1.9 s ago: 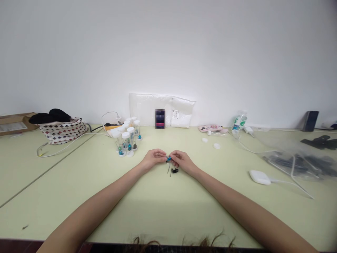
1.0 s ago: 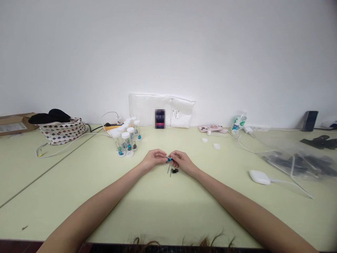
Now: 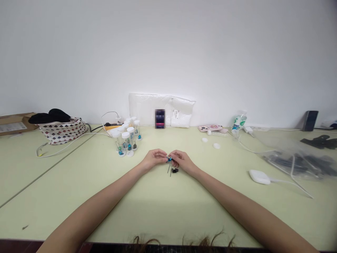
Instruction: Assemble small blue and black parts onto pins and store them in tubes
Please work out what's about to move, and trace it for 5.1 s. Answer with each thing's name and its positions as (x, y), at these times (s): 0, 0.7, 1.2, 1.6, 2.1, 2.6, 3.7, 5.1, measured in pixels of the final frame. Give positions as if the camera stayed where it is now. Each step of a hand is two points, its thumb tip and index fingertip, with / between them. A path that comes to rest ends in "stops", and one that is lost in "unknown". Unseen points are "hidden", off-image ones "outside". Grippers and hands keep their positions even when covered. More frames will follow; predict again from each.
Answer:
left hand: (167, 160)/(166, 155) (166, 160)/(166, 155) (167, 160)/(166, 155) (167, 161)/(167, 156) (167, 160)/(167, 156) (163, 150)/(166, 149) (169, 159)/(171, 157) (168, 158)/(169, 157)

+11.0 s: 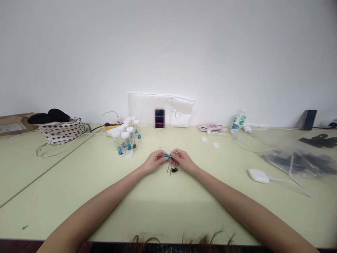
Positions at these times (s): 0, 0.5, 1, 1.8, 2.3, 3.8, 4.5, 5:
right hand: (172, 154)/(171, 157) (171, 156)/(171, 156) (173, 145)/(172, 145) (162, 121)/(165, 121) (163, 118)/(165, 119) (173, 159)/(170, 157) stops

